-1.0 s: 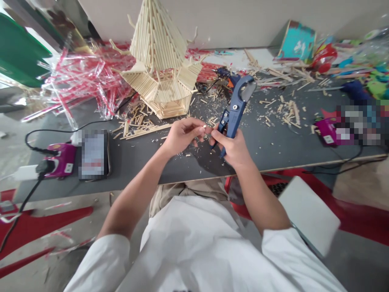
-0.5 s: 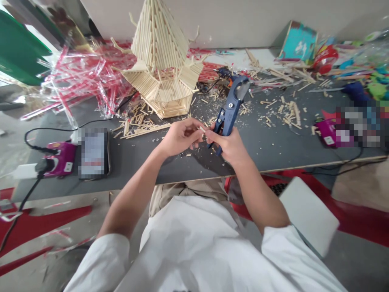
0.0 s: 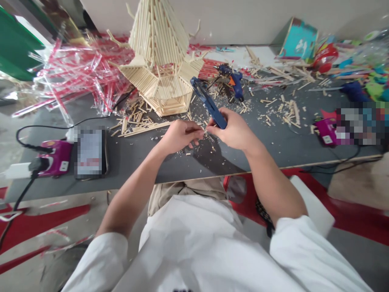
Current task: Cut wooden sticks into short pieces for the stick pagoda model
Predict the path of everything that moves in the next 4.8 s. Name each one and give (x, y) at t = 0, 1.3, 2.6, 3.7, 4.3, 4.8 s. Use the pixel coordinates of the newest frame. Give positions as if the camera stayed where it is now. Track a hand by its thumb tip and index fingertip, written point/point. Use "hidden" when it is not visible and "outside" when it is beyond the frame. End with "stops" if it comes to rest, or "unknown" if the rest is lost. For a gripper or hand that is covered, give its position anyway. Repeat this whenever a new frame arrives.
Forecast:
blue pipe cutter: (210, 105) (210, 127) (207, 130) stops
short wooden stick piece: (204, 131) (195, 117) stops
left hand: (204, 134)/(203, 136) (197, 119)/(196, 122) (198, 121)/(196, 128) (194, 116)/(194, 127) (198, 121)/(195, 130) (197, 121)/(195, 129)
right hand: (207, 128)/(212, 125) (209, 135)/(216, 146) (207, 139)/(217, 150) stops

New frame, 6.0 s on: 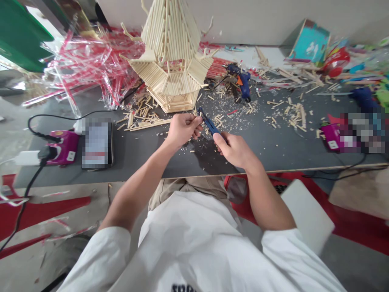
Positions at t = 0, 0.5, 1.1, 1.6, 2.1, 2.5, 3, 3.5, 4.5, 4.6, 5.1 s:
blue pipe cutter: (211, 127) (210, 127) (210, 126) (209, 127) (209, 126) (216, 119) (242, 120) stops
short wooden stick piece: (200, 116) (199, 116) (199, 116) (199, 116) (199, 115) (197, 115) (190, 118) (181, 115) (187, 120) stops
left hand: (202, 118)/(200, 126) (201, 118)/(200, 126) (200, 118)/(200, 126) (198, 118)/(199, 126) (199, 118)/(200, 125) (199, 117)/(200, 123) (194, 119)/(192, 125) (184, 117)/(183, 121) (188, 123)/(185, 127) (187, 121)/(186, 126) (189, 121)/(187, 123)
right hand: (213, 134)/(219, 148) (211, 136)/(218, 147) (213, 134)/(219, 147) (211, 135)/(216, 145) (212, 135)/(217, 144) (218, 130)/(223, 137) (240, 126)/(255, 122) (198, 126)/(196, 126) (189, 118)/(190, 120) stops

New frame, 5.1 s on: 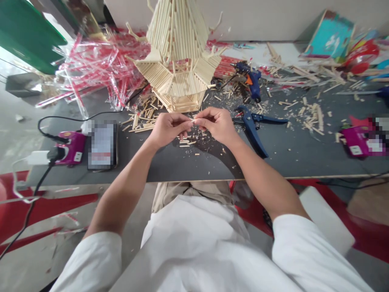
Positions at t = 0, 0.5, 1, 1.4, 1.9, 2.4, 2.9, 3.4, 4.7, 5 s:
right hand: (195, 121)/(196, 120) (197, 117)/(195, 119) (201, 117)/(200, 121) (198, 118)/(200, 121) (206, 112)/(210, 116) (196, 122)/(199, 118) (192, 122)/(196, 121) (197, 118)/(196, 118) (196, 119)/(198, 123) (198, 120)/(199, 124)

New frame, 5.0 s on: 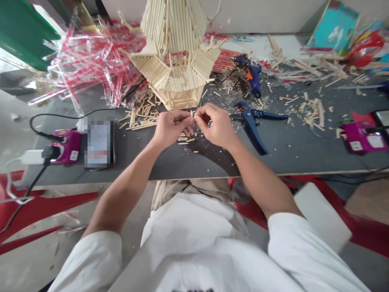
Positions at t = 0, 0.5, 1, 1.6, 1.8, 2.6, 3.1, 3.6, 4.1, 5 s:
short wooden stick piece: (193, 117) (187, 114) (178, 115) (187, 114) (187, 116) (188, 118) (189, 117) (191, 118) (193, 117) (194, 122)
short wooden stick piece: hidden (183, 139) (183, 139) (193, 116) (195, 111) (192, 116) (198, 114) (195, 117) (196, 116) (196, 120)
left hand: (196, 119)/(194, 121) (191, 119)/(190, 114) (181, 104)/(179, 109) (190, 114)/(191, 115) (196, 119)/(194, 114) (194, 118)/(193, 119) (193, 119)/(193, 118) (196, 120)/(195, 119) (197, 121)/(195, 122) (201, 128)/(196, 129)
right hand: (196, 117)/(197, 121) (199, 113)/(202, 116) (191, 135)/(187, 136) (193, 118)/(195, 120) (197, 112)/(196, 114) (193, 117)/(194, 117) (197, 114)/(201, 118) (195, 119)/(198, 115) (196, 122)/(197, 114) (195, 121)/(196, 122)

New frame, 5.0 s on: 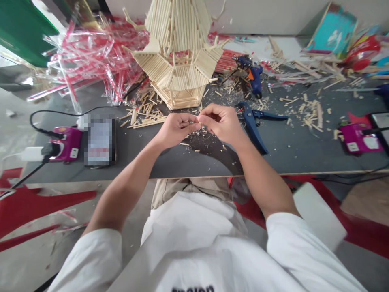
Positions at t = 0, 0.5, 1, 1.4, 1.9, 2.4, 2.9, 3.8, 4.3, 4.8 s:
short wooden stick piece: (196, 121) (197, 122) (200, 124) (199, 122) (196, 119) (193, 117) (194, 117) (175, 117) (193, 117) (195, 117)
left hand: (204, 127)/(198, 128) (203, 126)/(199, 130) (204, 129)/(199, 131) (203, 122)/(198, 128) (200, 118)/(193, 123) (203, 123)/(198, 128) (204, 124)/(197, 130) (184, 105)/(178, 113) (198, 116)/(194, 133) (201, 118)/(198, 128)
right hand: (199, 119)/(199, 121) (199, 120)/(198, 121) (201, 122)/(199, 124) (202, 117)/(199, 115) (195, 128)/(191, 114) (199, 124)/(197, 121) (197, 130)/(198, 123) (186, 145)/(185, 144) (199, 123)/(196, 126) (198, 117)/(198, 116)

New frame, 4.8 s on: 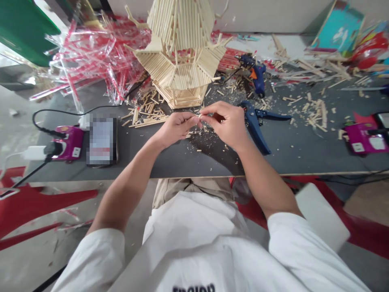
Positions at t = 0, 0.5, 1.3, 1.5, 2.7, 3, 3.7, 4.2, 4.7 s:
left hand: (203, 118)/(200, 128) (202, 119)/(199, 124) (206, 121)/(201, 125) (205, 118)/(200, 124) (202, 114)/(199, 119) (204, 118)/(201, 121) (202, 114)/(197, 122) (203, 119)/(200, 124) (204, 121)/(198, 128)
right hand: (200, 116)/(200, 116) (203, 115)/(198, 117) (203, 121)/(201, 118) (202, 121)/(202, 117) (203, 116)/(212, 114) (203, 116)/(209, 110) (203, 116)/(209, 107) (205, 115)/(209, 107) (211, 110)/(211, 108)

